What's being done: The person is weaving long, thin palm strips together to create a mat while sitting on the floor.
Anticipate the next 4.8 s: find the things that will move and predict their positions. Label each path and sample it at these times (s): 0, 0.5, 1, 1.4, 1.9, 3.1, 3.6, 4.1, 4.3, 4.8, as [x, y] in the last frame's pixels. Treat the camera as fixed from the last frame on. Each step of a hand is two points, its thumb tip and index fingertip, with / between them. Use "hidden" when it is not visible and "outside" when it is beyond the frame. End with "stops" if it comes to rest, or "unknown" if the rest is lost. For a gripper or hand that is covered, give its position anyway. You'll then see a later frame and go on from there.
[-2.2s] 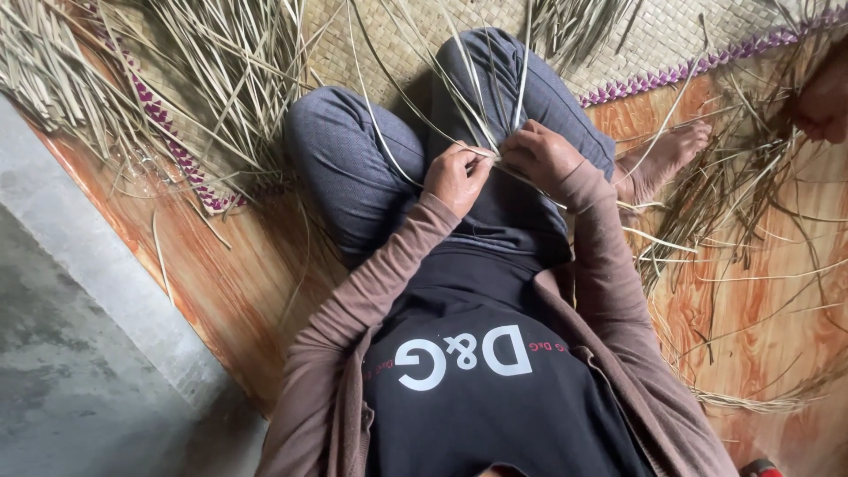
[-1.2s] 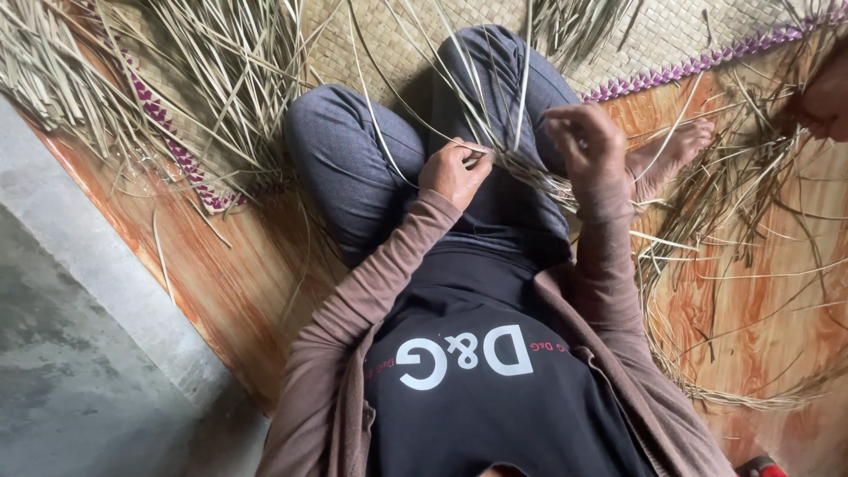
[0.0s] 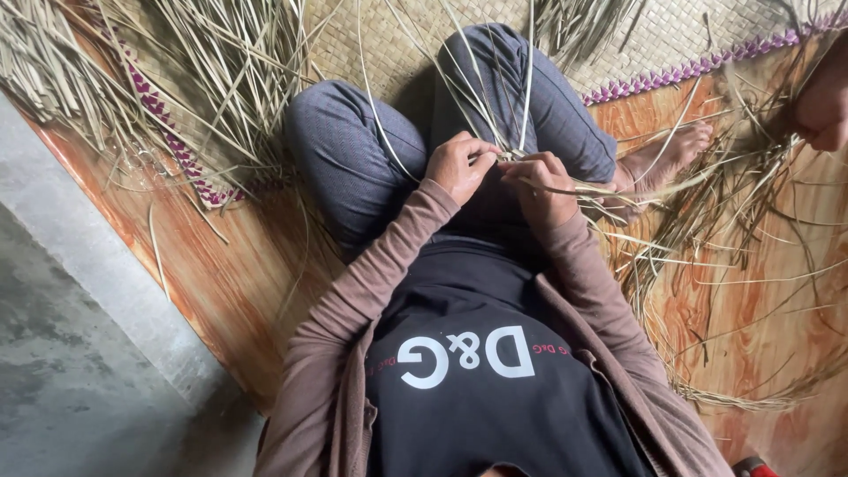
right hand: [500, 174]/[510, 170] [524, 215]/[520, 207] [511, 168]/[517, 164] [512, 158]/[521, 159] [514, 155]/[524, 159] [503, 180]/[507, 169] [513, 150]/[512, 145] [540, 173]/[542, 170] [516, 150]/[520, 126] [501, 142]/[502, 131]

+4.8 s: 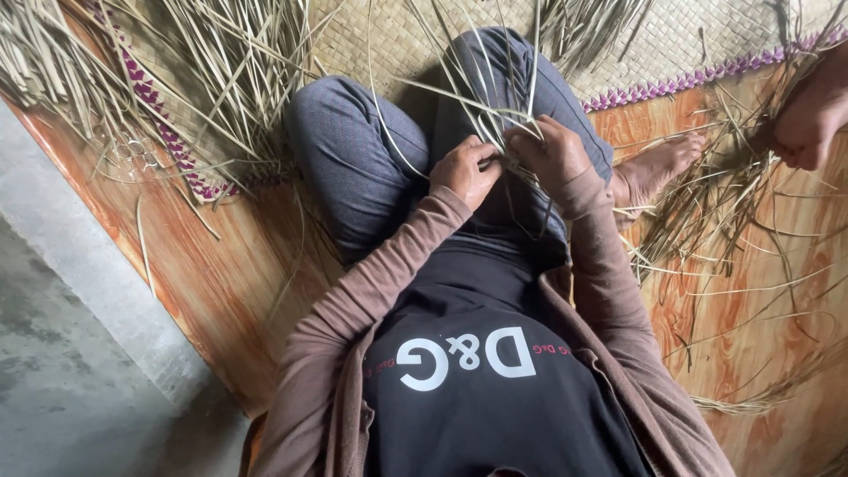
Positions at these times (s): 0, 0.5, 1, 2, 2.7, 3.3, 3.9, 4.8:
bunch of palm strips being woven: [506, 156] [513, 161] [515, 165] [513, 166] [509, 157] [518, 161] [515, 161] [520, 168]
right hand: [506, 149]/[508, 139] [515, 168]/[524, 160] [509, 190]/[516, 179] [512, 179]/[519, 174] [521, 163]/[521, 158] [581, 168]/[586, 155] [519, 167]/[537, 165] [648, 212]/[653, 218]

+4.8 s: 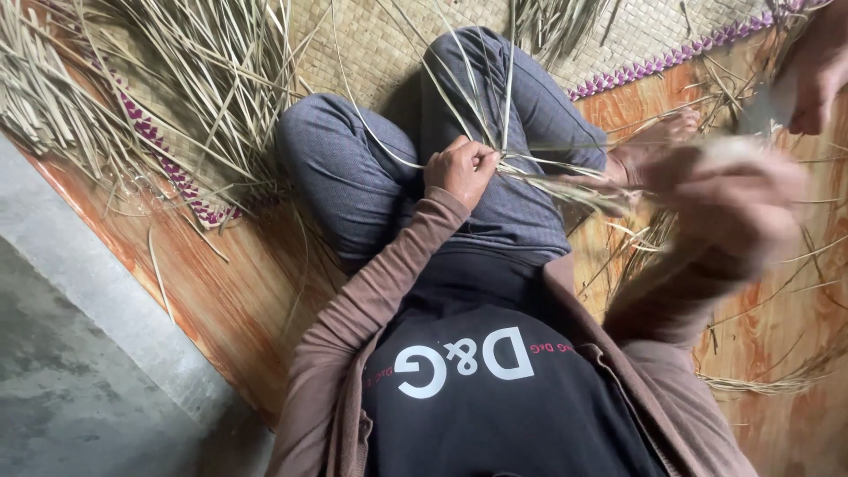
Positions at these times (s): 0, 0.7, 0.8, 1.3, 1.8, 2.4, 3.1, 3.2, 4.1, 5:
bunch of palm strips being woven: [502, 159] [504, 161] [506, 165] [499, 163] [495, 163] [496, 165] [479, 176] [482, 169] [479, 159] [482, 156]
left hand: [495, 157]/[486, 165] [499, 161]/[484, 172] [500, 162]/[485, 172] [499, 155]/[484, 165] [499, 146]/[489, 151] [480, 168]/[482, 203] outside [435, 25]/outside [488, 161]/[477, 158] [487, 155]/[477, 151]
right hand: [630, 189]/[633, 194] [516, 151]/[516, 183] [506, 164]/[508, 198] [507, 161]/[493, 176] [501, 163]/[493, 189] [503, 159]/[493, 183] [490, 176]/[474, 195] [493, 169]/[477, 190] [480, 176]/[484, 190] [505, 159]/[504, 145]

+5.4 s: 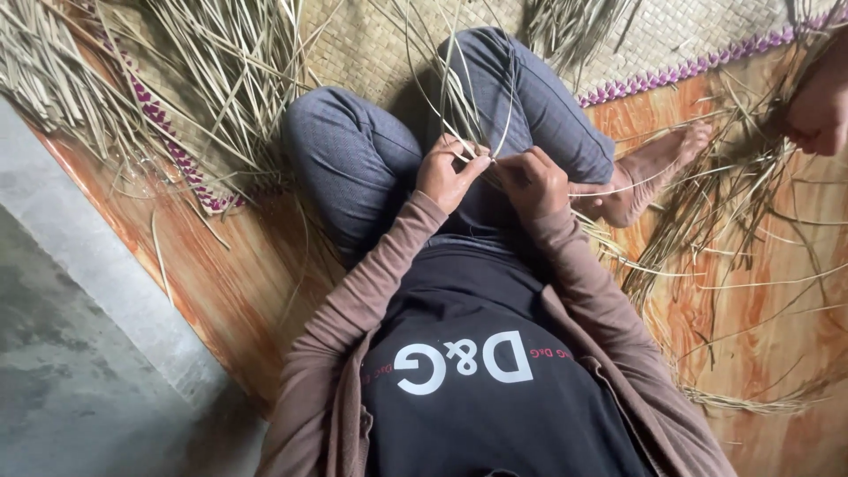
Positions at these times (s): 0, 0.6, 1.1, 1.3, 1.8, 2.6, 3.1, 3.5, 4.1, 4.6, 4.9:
bunch of palm strips being woven: [482, 156] [487, 163] [486, 162] [488, 161] [488, 162] [491, 160] [492, 161] [495, 160] [494, 160] [493, 162] [501, 167]
left hand: [492, 160]/[483, 156] [493, 151]/[486, 153] [494, 164]/[482, 160] [496, 166]/[484, 159] [498, 159]/[486, 157] [495, 145]/[479, 159] [494, 145]/[477, 161] [497, 143]/[481, 160] [498, 142]/[482, 159] [487, 131]/[489, 155] [489, 160]/[482, 159]
right hand: [496, 166]/[502, 161] [497, 168]/[501, 177] [499, 178]/[495, 172] [495, 179]/[493, 176] [496, 178]/[501, 173] [513, 164]/[521, 160] [504, 173]/[512, 165] [504, 167]/[517, 163] [515, 146]/[519, 149] [507, 198]/[519, 191] [510, 199]/[521, 193]

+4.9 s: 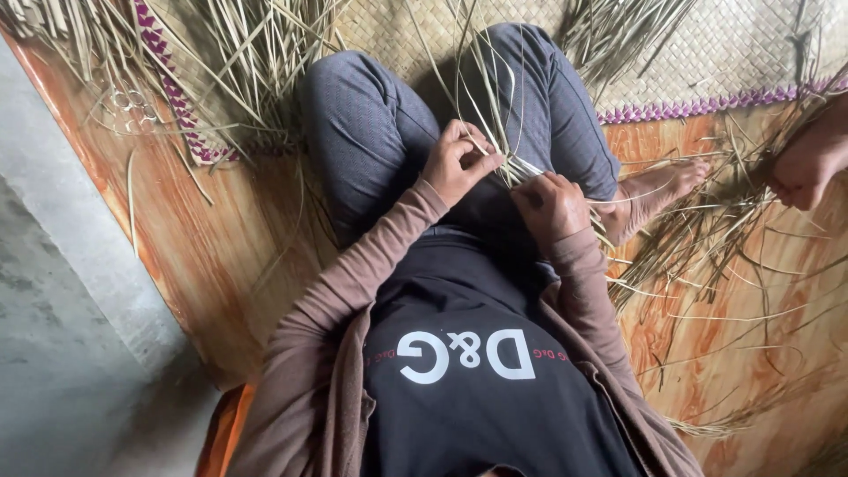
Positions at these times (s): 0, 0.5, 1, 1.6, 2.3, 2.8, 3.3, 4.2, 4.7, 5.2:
left hand: [500, 155]/[492, 154] [504, 155]/[483, 157] [508, 143]/[483, 161] [507, 144]/[485, 160] [509, 158]/[492, 158] [513, 151]/[493, 160] [515, 155]/[493, 160] [462, 3]/[460, 11] [472, 126]/[469, 126] [502, 155]/[486, 156]
right hand: [511, 198]/[523, 193] [499, 187]/[515, 162] [514, 178]/[513, 167] [523, 172]/[527, 172] [514, 175]/[522, 170] [518, 172]/[519, 175] [512, 192]/[505, 178] [500, 187]/[507, 179] [513, 177]/[519, 167] [587, 226]/[587, 210]

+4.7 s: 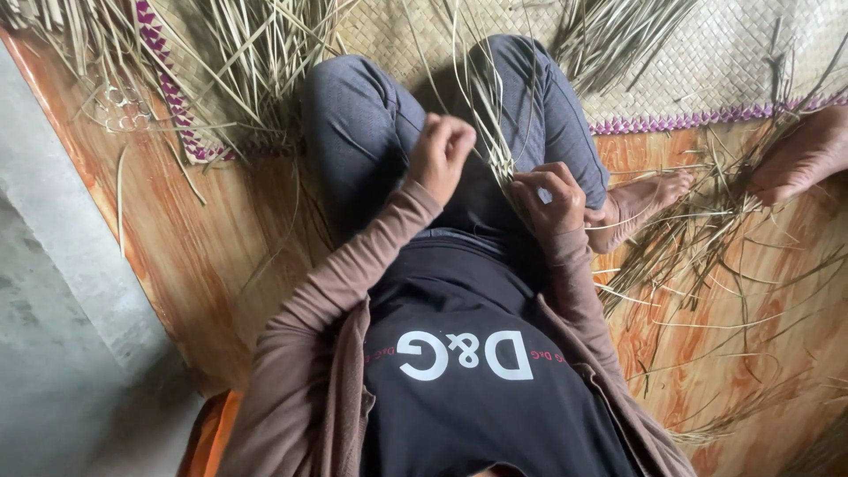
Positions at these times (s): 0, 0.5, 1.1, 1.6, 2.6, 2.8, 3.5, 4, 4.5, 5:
bunch of palm strips being woven: [504, 170] [506, 164] [507, 166] [506, 164] [504, 157] [509, 156] [520, 148] stops
left hand: [472, 131]/[469, 131] [499, 161]/[483, 162] [495, 167]/[490, 158] [493, 163]/[483, 160] [491, 152]/[492, 161] [495, 146]/[496, 157] [508, 126]/[501, 132] [513, 140]/[501, 138] stops
right hand: [511, 183]/[517, 173] [577, 234]/[578, 219] [497, 196]/[507, 190] [487, 197]/[509, 189] [508, 162]/[524, 143] [502, 177]/[513, 166] [511, 170]/[525, 156] [511, 162]/[526, 156] [539, 154]/[550, 142] [513, 167]/[529, 157]

